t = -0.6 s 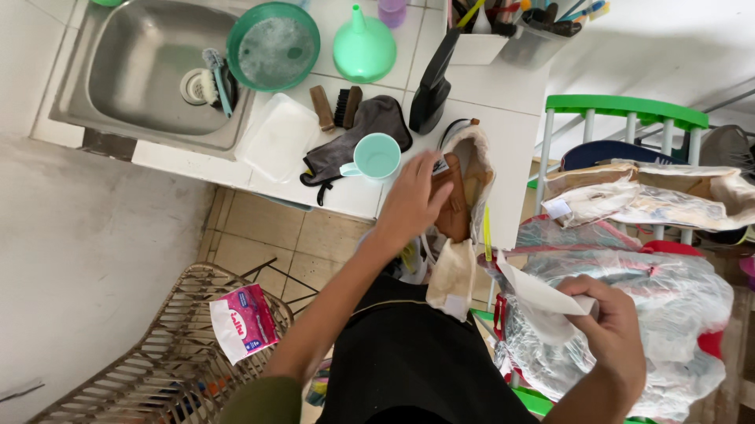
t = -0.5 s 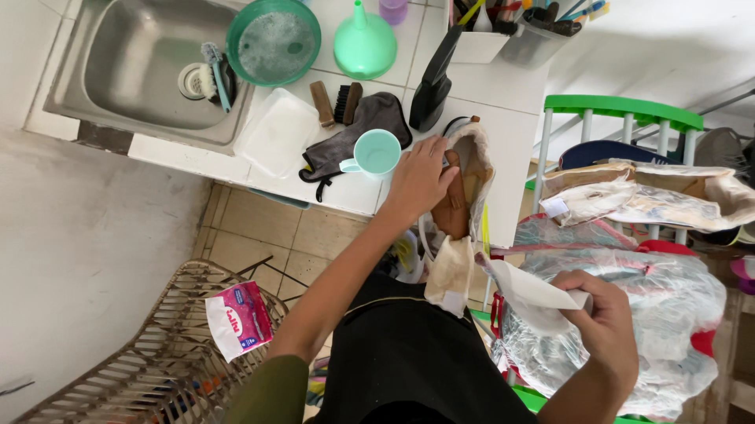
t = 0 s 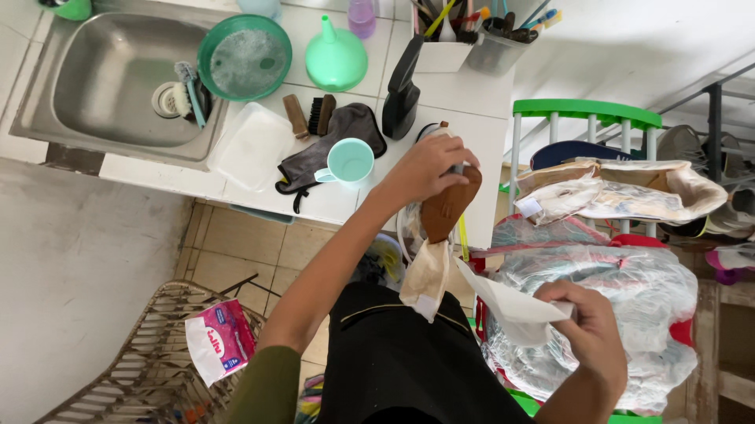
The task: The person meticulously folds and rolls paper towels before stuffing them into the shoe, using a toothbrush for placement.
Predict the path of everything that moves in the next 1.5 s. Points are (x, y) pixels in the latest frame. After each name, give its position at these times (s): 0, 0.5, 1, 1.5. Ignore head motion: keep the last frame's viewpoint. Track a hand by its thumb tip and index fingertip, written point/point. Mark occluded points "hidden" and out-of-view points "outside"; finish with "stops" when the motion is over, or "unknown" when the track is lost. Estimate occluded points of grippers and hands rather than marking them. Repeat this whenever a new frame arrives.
white paper towel: (514, 306) (467, 222) (447, 194) (449, 191)
stained cream shoe with brown insole: (439, 214) (434, 250) stops
left hand: (467, 182)/(474, 170) (418, 210)/(451, 191) (425, 173)/(415, 166) (417, 168)/(410, 154)
right hand: (544, 308)/(535, 307) (519, 191)/(524, 182) (499, 184)/(496, 194) (498, 184)/(492, 191)

